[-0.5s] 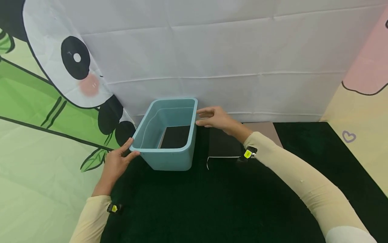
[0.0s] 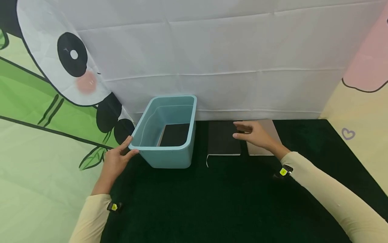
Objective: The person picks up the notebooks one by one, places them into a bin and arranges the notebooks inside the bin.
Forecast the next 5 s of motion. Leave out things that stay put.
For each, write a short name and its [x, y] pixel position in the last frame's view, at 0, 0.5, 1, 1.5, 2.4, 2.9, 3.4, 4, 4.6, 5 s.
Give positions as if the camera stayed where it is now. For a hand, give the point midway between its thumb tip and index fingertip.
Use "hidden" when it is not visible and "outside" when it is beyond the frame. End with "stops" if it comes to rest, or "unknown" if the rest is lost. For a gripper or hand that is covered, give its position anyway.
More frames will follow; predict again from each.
tan notebook: [263, 136] [263, 136] [263, 136] [263, 136] [262, 137] [261, 137] [262, 133] [262, 128] [252, 118] [238, 110]
right hand: [229, 129] [256, 141] [268, 145] [268, 145] [267, 145] [267, 143] [269, 137] [272, 132] [262, 121] [248, 111]

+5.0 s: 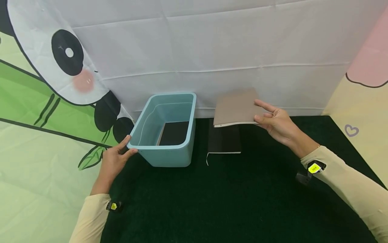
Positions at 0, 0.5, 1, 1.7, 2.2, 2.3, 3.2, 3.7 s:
tan notebook: [237, 108] [214, 97] [192, 96] [175, 103] [166, 110] [165, 112] [164, 124] [165, 130]
right hand: [248, 108] [223, 97] [201, 96] [179, 101] [168, 108] [167, 110] [162, 117] [165, 118]

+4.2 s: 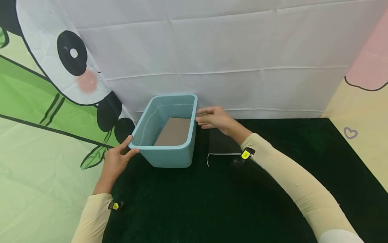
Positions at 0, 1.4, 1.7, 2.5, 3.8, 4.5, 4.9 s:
black notebook with white ribbon: [224, 140] [224, 140] [224, 140] [224, 136] [221, 134] [229, 125] [233, 119]

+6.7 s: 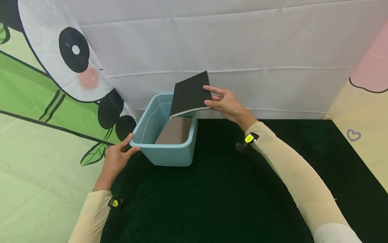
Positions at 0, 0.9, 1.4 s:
black notebook with white ribbon: [191, 95] [174, 109] [171, 117]
right hand: [200, 95] [175, 106] [171, 111]

